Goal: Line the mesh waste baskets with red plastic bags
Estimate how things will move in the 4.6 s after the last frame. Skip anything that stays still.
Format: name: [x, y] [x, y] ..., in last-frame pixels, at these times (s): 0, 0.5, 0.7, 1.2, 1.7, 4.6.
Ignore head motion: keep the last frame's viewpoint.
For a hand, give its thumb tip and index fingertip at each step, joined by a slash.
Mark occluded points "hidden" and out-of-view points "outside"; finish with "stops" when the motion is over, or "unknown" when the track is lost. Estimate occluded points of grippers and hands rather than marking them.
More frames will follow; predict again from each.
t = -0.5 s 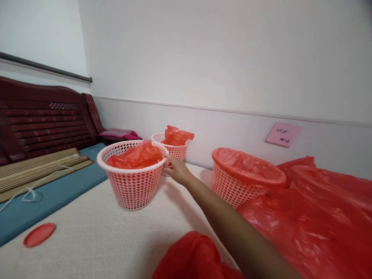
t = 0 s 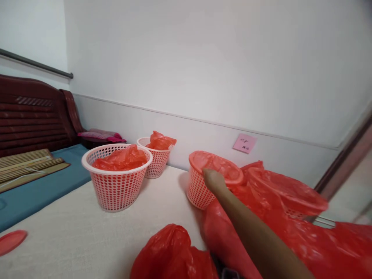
white mesh waste basket: [210, 182] [229, 188] [324, 277] hidden hidden outside
red plastic liner bag: [216, 166] [244, 159] [334, 205] hidden hidden hidden
right hand: [206, 173]/[204, 176] [255, 197]/[258, 209] [346, 269]/outside unknown

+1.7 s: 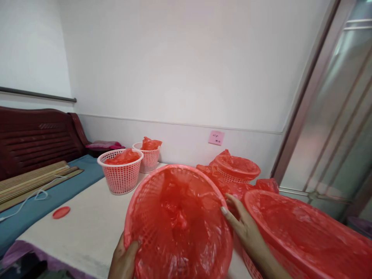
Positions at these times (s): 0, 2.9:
white mesh waste basket: [179, 225] [202, 215]
red plastic liner bag: [179, 221] [176, 233]
left hand: [142, 236]/[138, 223] [142, 214]/[141, 212]
right hand: [224, 208]/[223, 197] [228, 222]/[224, 219]

